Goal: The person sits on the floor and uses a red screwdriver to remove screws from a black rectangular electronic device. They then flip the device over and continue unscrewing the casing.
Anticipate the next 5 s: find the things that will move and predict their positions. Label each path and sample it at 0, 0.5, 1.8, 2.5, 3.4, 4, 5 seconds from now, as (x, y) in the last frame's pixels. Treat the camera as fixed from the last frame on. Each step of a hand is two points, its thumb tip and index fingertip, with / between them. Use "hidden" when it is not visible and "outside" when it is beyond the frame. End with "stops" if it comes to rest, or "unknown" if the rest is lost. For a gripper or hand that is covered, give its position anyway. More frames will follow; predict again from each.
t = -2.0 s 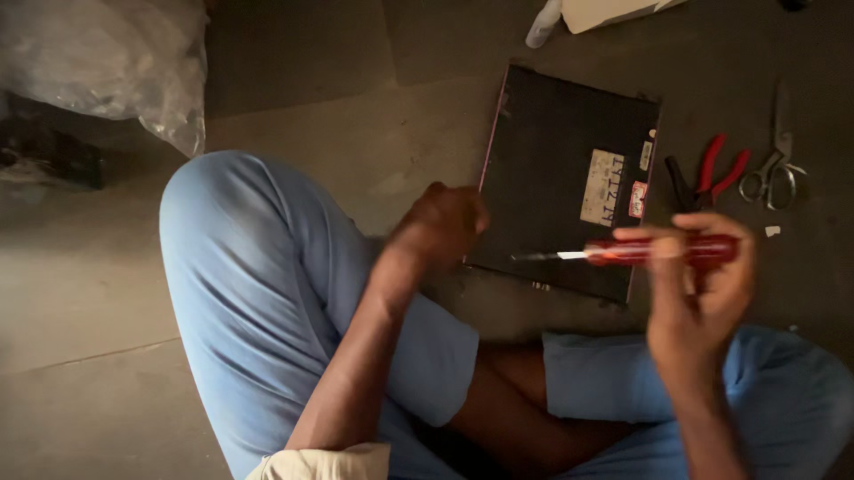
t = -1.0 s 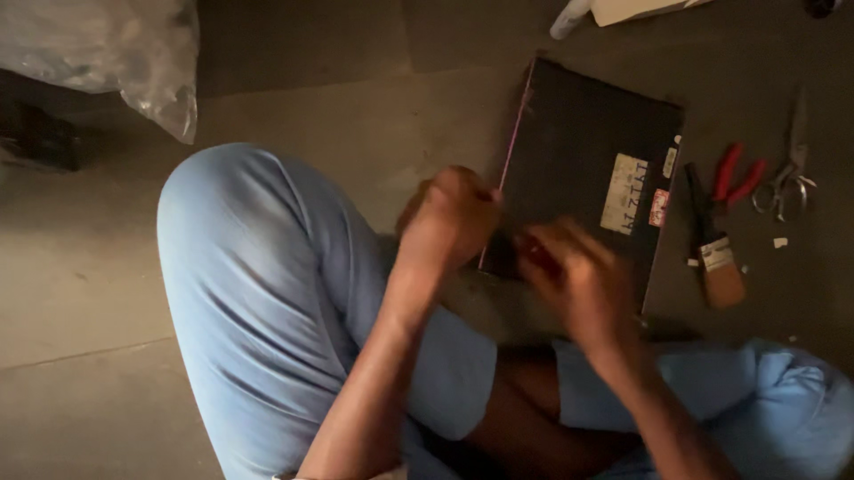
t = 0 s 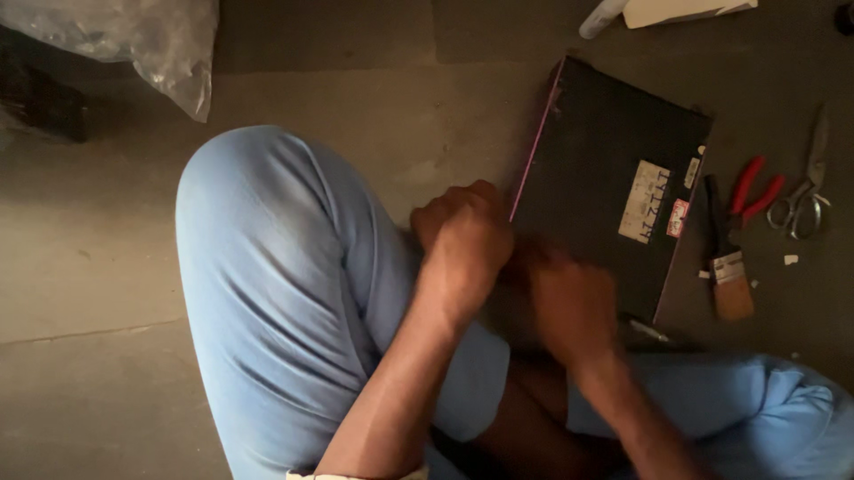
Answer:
red-handled screwdriver: (574, 293) (585, 261) (558, 270) (659, 257) (612, 241) (606, 239) (581, 252)
left hand: (485, 207)/(479, 206) (493, 199)/(483, 206) (509, 205)/(479, 205) (516, 317)/(509, 262) (522, 327)/(512, 246) (522, 326)/(510, 249) (522, 331)/(510, 260)
right hand: (532, 272)/(522, 257) (525, 255)/(519, 232) (513, 277)/(515, 257) (693, 222)/(705, 230) (647, 205)/(653, 211) (632, 208)/(646, 208) (561, 270)/(602, 233)

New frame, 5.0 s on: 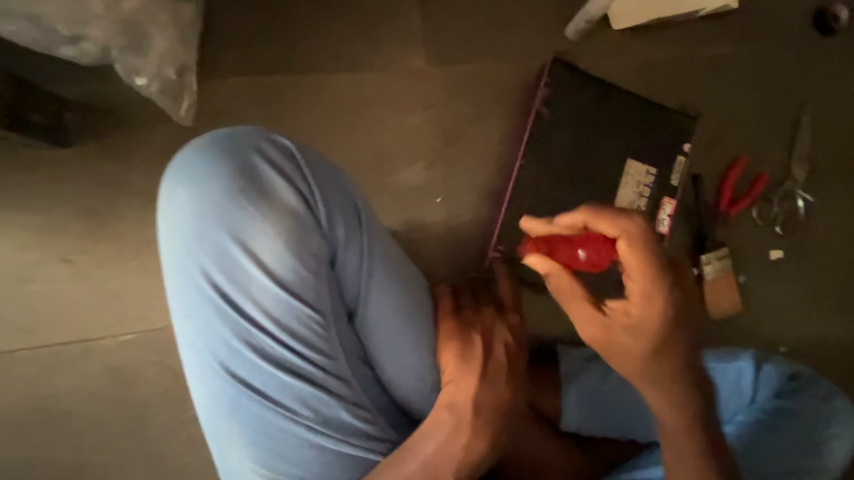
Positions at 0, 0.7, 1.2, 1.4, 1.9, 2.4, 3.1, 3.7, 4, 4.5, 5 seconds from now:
red-handled screwdriver: (560, 251) (560, 244) (585, 238) (547, 251) (562, 226) (616, 242) (814, 229) outside outside outside outside
small dark screw: hidden hidden hidden hidden hidden hidden hidden hidden hidden (744, 149) (771, 133)
left hand: (509, 333)/(495, 262) (513, 338)/(502, 258) (512, 329)/(496, 255) (515, 334)/(500, 273) (518, 321)/(501, 253) (504, 312)/(495, 261) (482, 103)/(472, 100) (458, 76)/(454, 72) (625, 92)/(628, 106) (734, 139)/(728, 137) (753, 129)/(764, 128)
right hand: (542, 269)/(581, 231) (527, 259)/(579, 194) (528, 241)/(620, 197) (512, 269)/(536, 228) (552, 242)/(581, 183) (590, 228)/(663, 214) (821, 213)/outside outside outside outside outside

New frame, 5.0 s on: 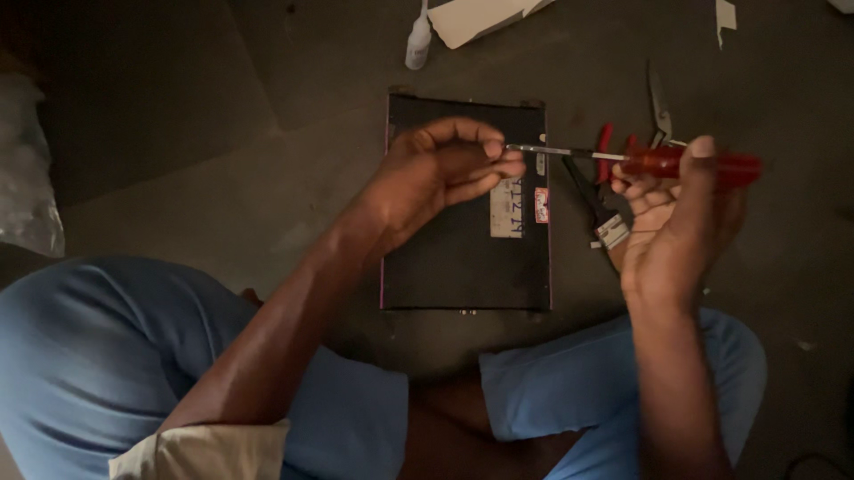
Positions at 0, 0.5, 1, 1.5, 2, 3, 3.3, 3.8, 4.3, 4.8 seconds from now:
red-handled screwdriver: (640, 161) (620, 159) (590, 153) (566, 157) (587, 150) (563, 149) (559, 153) (556, 158) (576, 158) (599, 169)
small dark screw: (507, 147) (496, 135) (469, 108) (444, 106) (466, 111) (463, 87) (445, 86) (435, 85) (466, 124) (488, 160)
left hand: (491, 147)/(503, 143) (482, 137)/(487, 126) (457, 110)/(458, 103) (432, 106)/(439, 94) (458, 103)/(462, 95) (436, 89)/(456, 74) (424, 86)/(441, 70) (420, 89)/(433, 85) (461, 118)/(456, 116) (483, 158)/(481, 149)
right hand: (701, 152)/(677, 166) (669, 154)/(650, 156) (632, 171)/(617, 148) (604, 182)/(593, 141) (633, 175)/(616, 136) (605, 174)/(579, 155) (589, 188)/(586, 144) (577, 191)/(585, 148) (622, 163)/(592, 161) (645, 160)/(625, 169)

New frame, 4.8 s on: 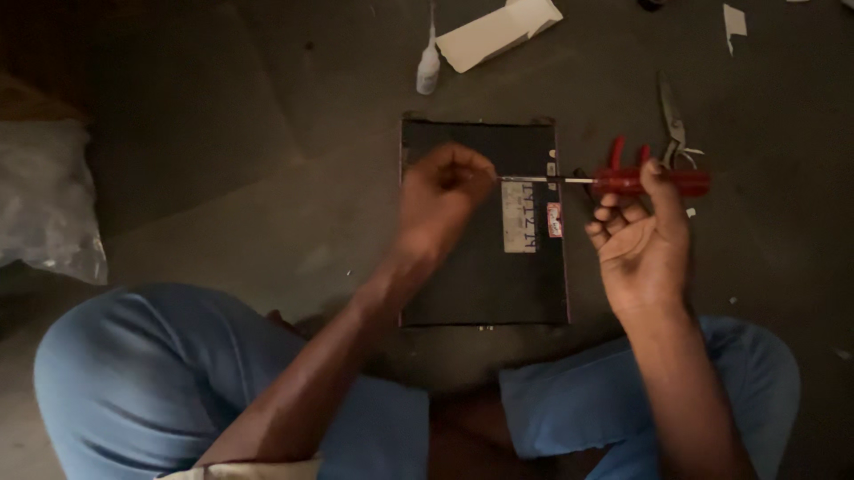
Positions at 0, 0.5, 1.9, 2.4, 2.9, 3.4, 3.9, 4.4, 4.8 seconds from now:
red-handled screwdriver: (608, 181) (615, 177) (584, 204) (668, 192) (602, 217) (585, 223) (562, 236) (600, 208) (585, 219)
small dark screw: (498, 177) (498, 174) hidden hidden (549, 196) (542, 200) stops
left hand: (493, 176)/(490, 167) (486, 175)/(494, 161) (515, 178)/(525, 181) (527, 188)/(539, 183) (538, 203)/(551, 197) (536, 209)/(542, 216) (517, 234)/(523, 220) (538, 221)/(548, 211) (526, 203)/(531, 200)
right hand: (653, 172)/(634, 181) (661, 165)/(638, 180) (592, 210)/(583, 185) (640, 176)/(640, 171) (558, 208)/(563, 191) (558, 223)/(564, 197) (536, 238)/(548, 209) (570, 217)/(577, 206) (546, 214)/(552, 193)

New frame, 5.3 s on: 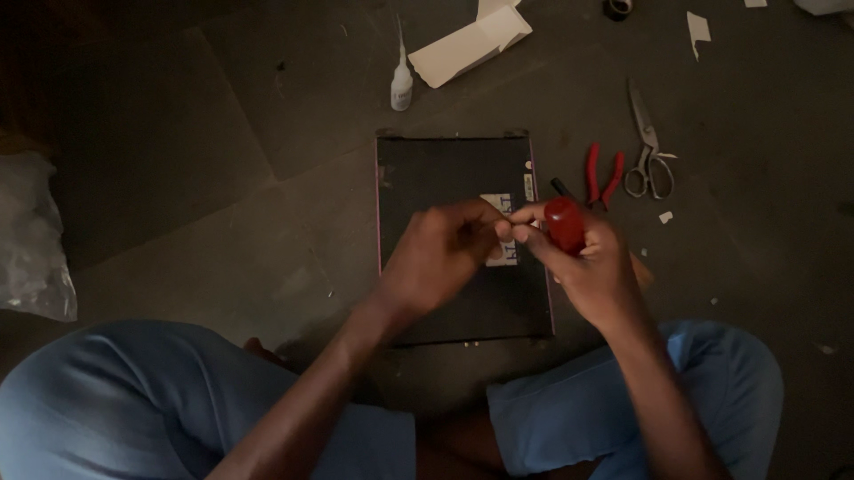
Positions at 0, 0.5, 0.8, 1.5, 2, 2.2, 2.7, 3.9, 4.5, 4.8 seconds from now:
red-handled screwdriver: (566, 231) (548, 238) (584, 185) (539, 161) (545, 158) (542, 149) (542, 163) stops
left hand: (500, 231)/(505, 231) (497, 228)/(505, 234) (481, 253)/(480, 220) (476, 260)/(473, 212) (474, 264)/(477, 215) stops
right hand: (520, 233)/(516, 220) (522, 242)/(524, 219) (556, 190)/(568, 172) (528, 174)/(529, 142) (533, 164)/(534, 140) (528, 153)/(539, 140) (530, 165)/(538, 138) (532, 174)/(535, 137) (536, 155)/(542, 145) (531, 151)/(537, 137)

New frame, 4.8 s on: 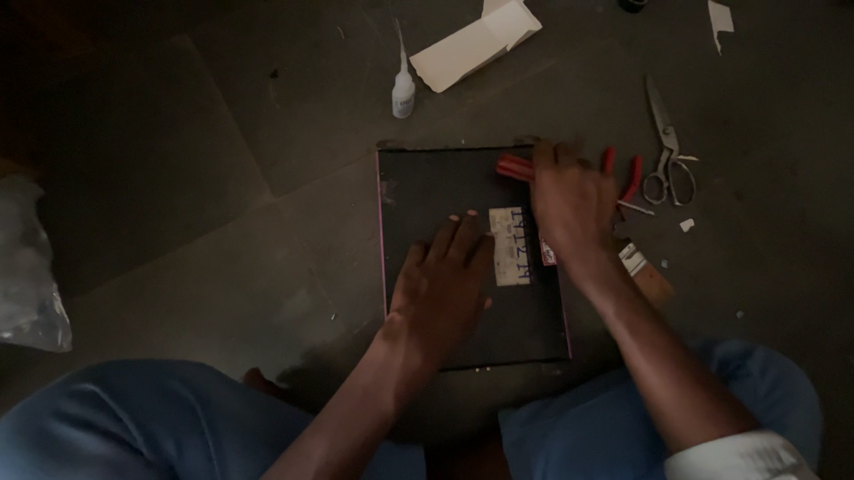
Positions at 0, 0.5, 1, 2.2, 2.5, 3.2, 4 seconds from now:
left hand: (487, 300)/(489, 235) (492, 288)/(490, 235) (491, 289)/(488, 239) (493, 285)/(489, 240) stops

